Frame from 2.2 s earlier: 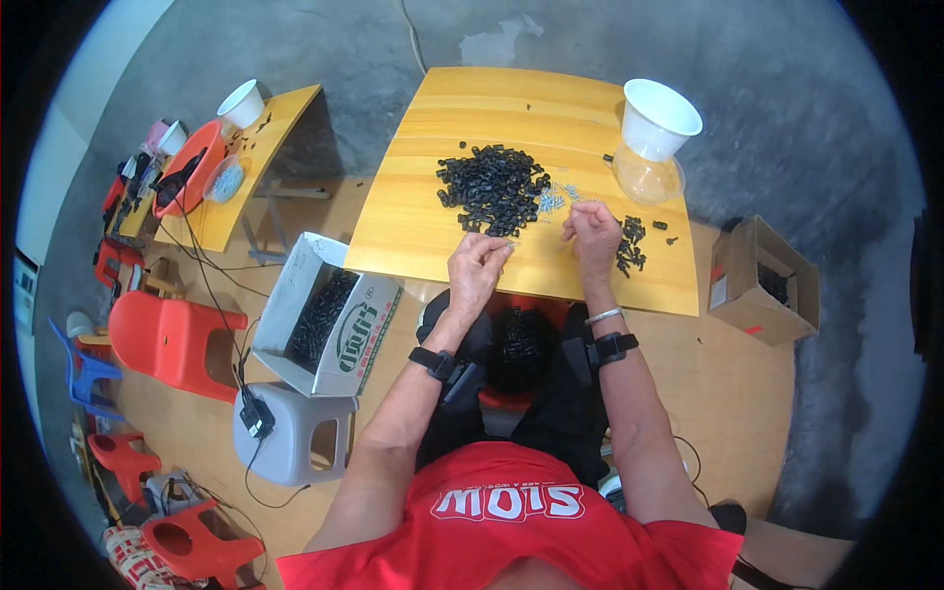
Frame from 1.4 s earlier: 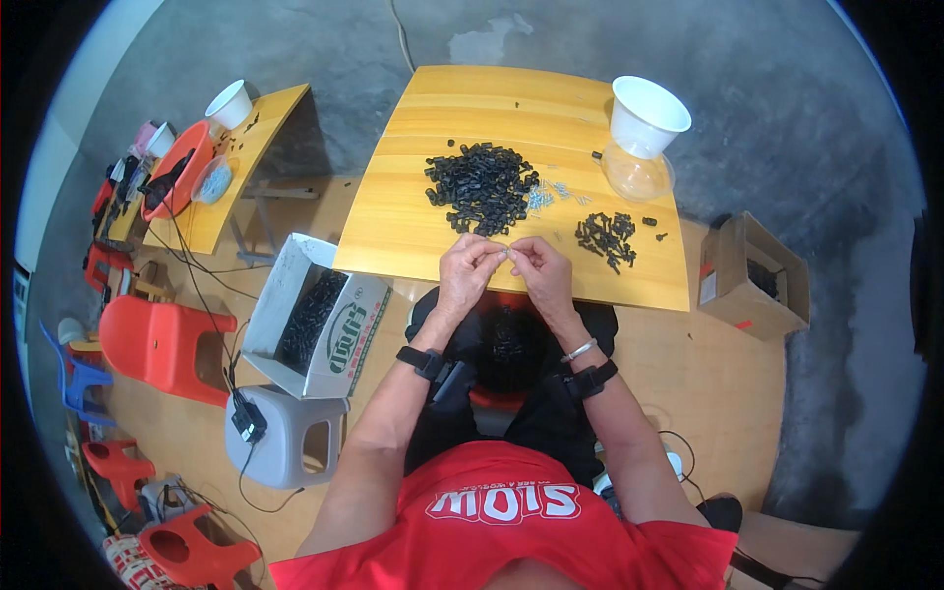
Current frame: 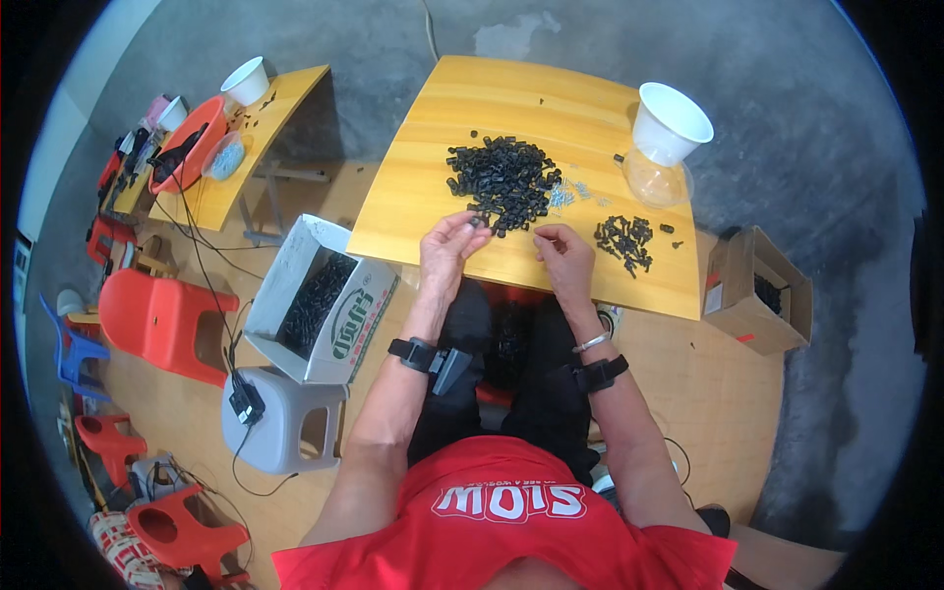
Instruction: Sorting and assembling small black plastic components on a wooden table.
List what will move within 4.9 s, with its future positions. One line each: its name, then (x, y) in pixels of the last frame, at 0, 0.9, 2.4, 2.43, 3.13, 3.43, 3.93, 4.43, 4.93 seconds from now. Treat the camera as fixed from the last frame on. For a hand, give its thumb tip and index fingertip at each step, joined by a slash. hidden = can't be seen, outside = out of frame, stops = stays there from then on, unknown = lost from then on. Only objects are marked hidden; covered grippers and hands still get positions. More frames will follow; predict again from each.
small black plastic housing: (476, 223) (508, 238) (512, 248) (513, 248) (525, 294) hidden hidden hidden hidden
left hand: (477, 230)/(481, 218) (500, 240)/(507, 230) (507, 247)/(513, 241) (507, 247)/(513, 241) (522, 301)/(529, 291) (495, 251)/(493, 242) (466, 222)/(465, 208) (488, 209)/(483, 206) (480, 216)/(477, 218)
right hand: (535, 239)/(536, 237) (534, 243)/(533, 240) (520, 246)/(525, 247) (519, 246)/(524, 248) (551, 235)/(555, 236) (559, 235)/(562, 229) (572, 239)/(574, 232) (579, 239)/(579, 231) (593, 236)/(595, 228)

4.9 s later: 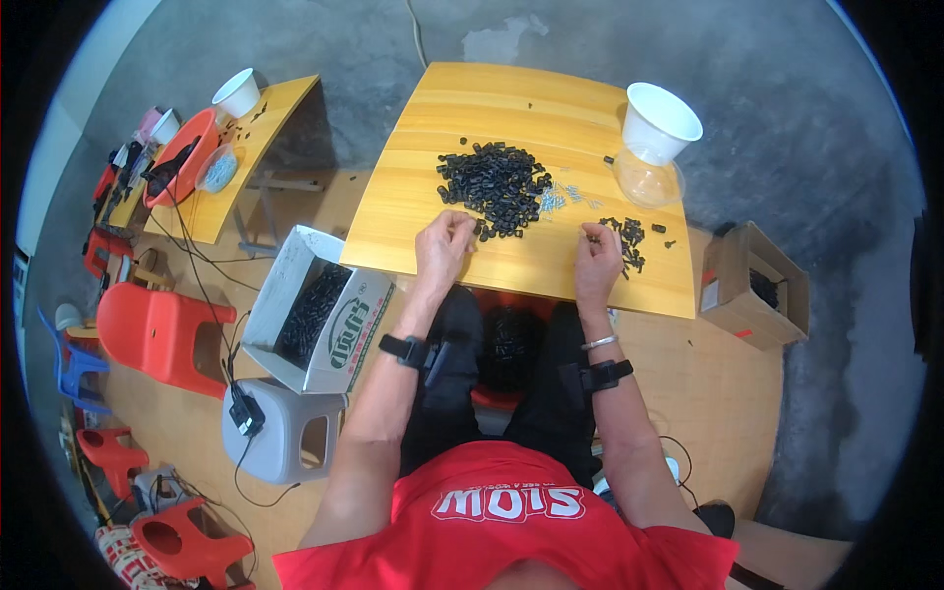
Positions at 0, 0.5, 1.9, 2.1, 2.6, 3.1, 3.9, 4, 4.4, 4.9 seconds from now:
small black plastic housing: (478, 226) (487, 243) (456, 229) (459, 231) (474, 239) (481, 247) (481, 251) (480, 253) (488, 258) hidden
left hand: (470, 222)/(467, 224) (486, 250)/(488, 236) (446, 228)/(454, 226) (448, 229)/(455, 226) (464, 233)/(474, 230) (475, 240)/(481, 241) (476, 245)/(481, 244) (477, 246)/(482, 246) (483, 256)/(487, 255) (486, 248)/(486, 244)
right hand: (584, 238)/(586, 231) (581, 236)/(582, 235) (505, 240)/(507, 234) (490, 239)/(490, 234) (502, 244)/(501, 241) (493, 249)/(492, 242) (491, 251)/(493, 249) (489, 252)/(491, 251) (503, 253)/(505, 251) (547, 229)/(550, 222)

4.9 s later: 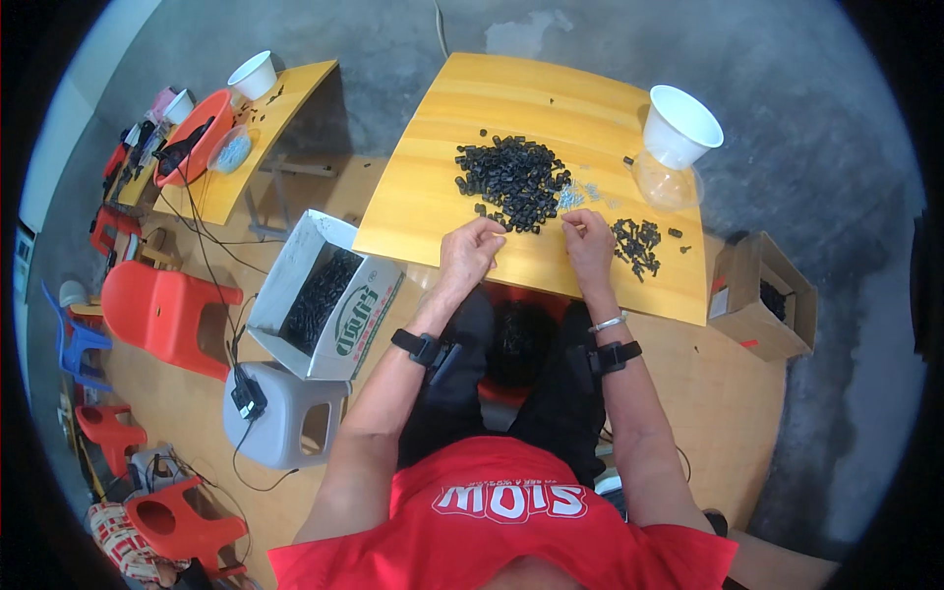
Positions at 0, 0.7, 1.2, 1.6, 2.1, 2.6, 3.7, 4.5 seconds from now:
small black plastic housing: hidden hidden hidden hidden (495, 258) (514, 240) stops
left hand: (504, 241)/(504, 237) (479, 223)/(486, 203) (486, 226)/(490, 217) (507, 215)/(508, 207) (502, 205)/(501, 197) (509, 247)/(513, 242) (511, 247)/(519, 232) (509, 247)/(514, 239)
right hand: (566, 227)/(569, 220) (571, 220)/(576, 220) (572, 221)/(575, 222) (570, 222)/(574, 223) (570, 220)/(573, 223) (568, 223)/(569, 223) (531, 248)/(531, 246) (528, 247)/(527, 243)

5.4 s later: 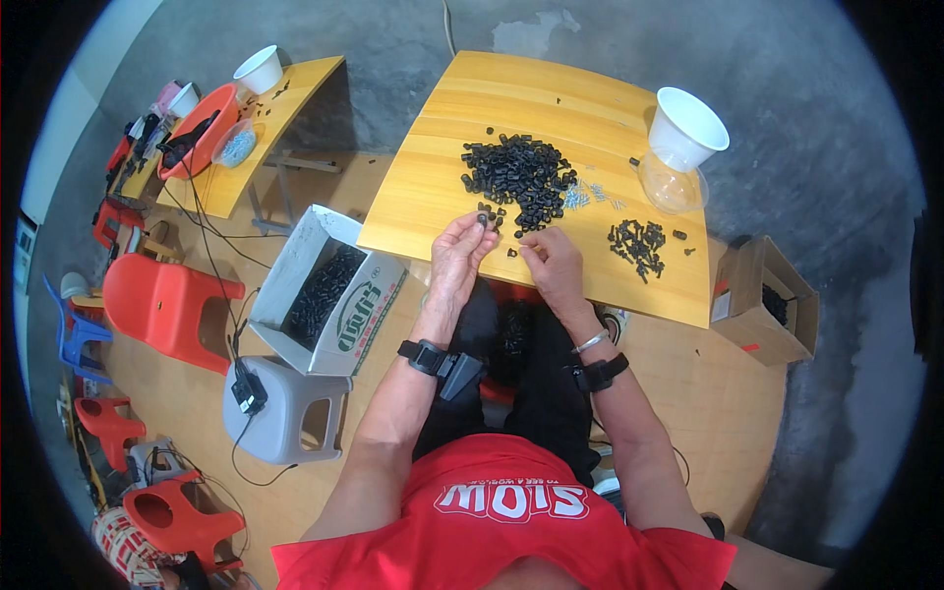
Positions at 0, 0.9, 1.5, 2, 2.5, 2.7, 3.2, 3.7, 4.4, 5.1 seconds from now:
small black plastic housing: (482, 218) (490, 220) (507, 233) (514, 238) (514, 242) (515, 243) (514, 246) (514, 254) (526, 277) hidden
left hand: (480, 225)/(483, 214) (489, 227)/(493, 219) (502, 237)/(506, 228) (506, 242)/(514, 233) (505, 244)/(512, 235) (506, 243)/(513, 235) (506, 246)/(511, 239) (509, 253)/(515, 249) (518, 277)/(522, 270) (493, 237)/(486, 222)
right hand: (527, 247)/(527, 240) (523, 246)/(526, 237) (529, 245)/(529, 236) (522, 242)/(520, 233) (524, 244)/(526, 240) (526, 243)/(527, 241) (523, 245)/(525, 245) (523, 252)/(526, 251) (547, 240)/(549, 240) (575, 220)/(579, 211)

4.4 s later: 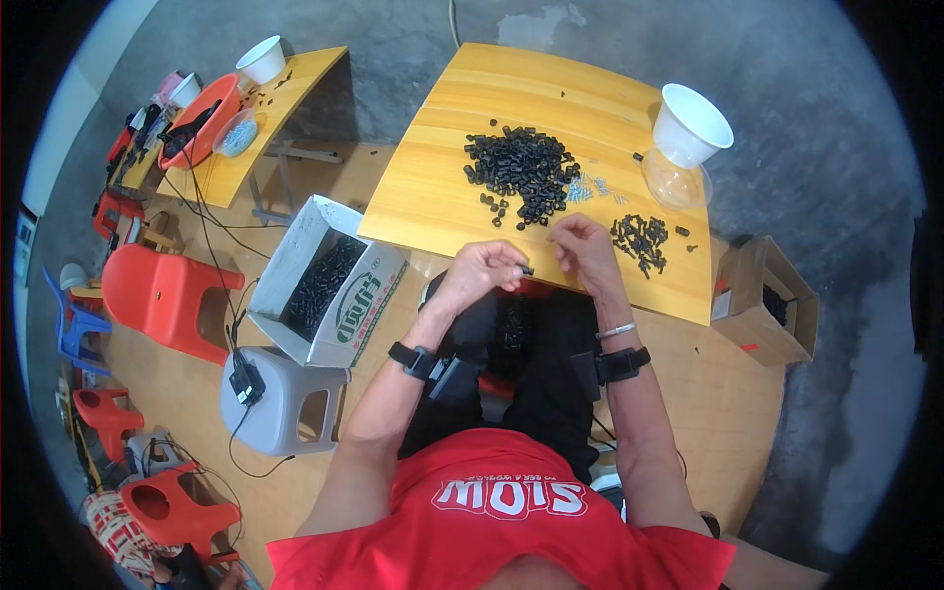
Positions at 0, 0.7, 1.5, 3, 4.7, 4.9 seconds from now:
small black plastic housing: hidden hidden hidden hidden (514, 234) (490, 218)
left hand: (518, 269)/(523, 263) (494, 229)/(487, 214) (497, 232)/(489, 221) (520, 215)/(516, 205) (511, 239)/(513, 231) (491, 223)/(491, 216)
right hand: (548, 232)/(551, 233) (577, 213)/(581, 204) (584, 221)/(585, 213) (554, 236)/(555, 229) (524, 230)/(524, 232) (535, 222)/(537, 217)

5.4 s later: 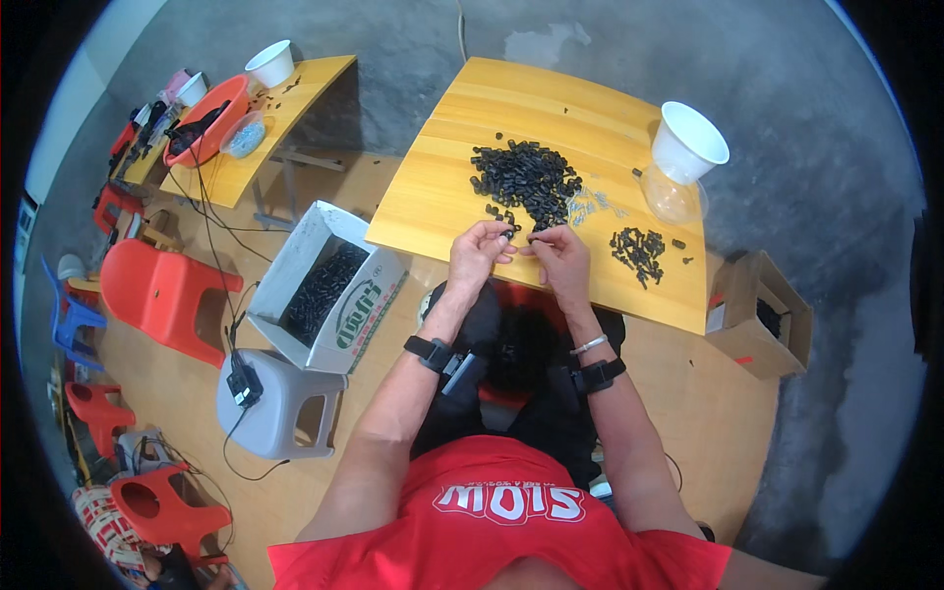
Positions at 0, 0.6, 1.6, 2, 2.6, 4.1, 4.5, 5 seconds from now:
small black plastic housing: (509, 233) (533, 243) (533, 249) hidden hidden hidden hidden hidden
small black plastic housing: hidden hidden hidden hidden hidden (529, 239) (531, 235) (549, 230)
small metal spring: hidden hidden hidden hidden hidden (591, 227) (570, 227) (574, 225)
left hand: (505, 238)/(509, 228) (526, 241)/(536, 237) (529, 250)/(536, 243) (539, 279)/(541, 272) (540, 225)/(543, 216) (526, 245)/(530, 238) (529, 243)/(533, 235) (536, 236)/(542, 232)
right hand: (534, 242)/(536, 239) (549, 244)/(547, 240) (545, 246)/(546, 247) (581, 232)/(582, 234) (575, 231)/(577, 224) (601, 220)/(596, 221) (581, 222)/(577, 224) (584, 222)/(578, 220)

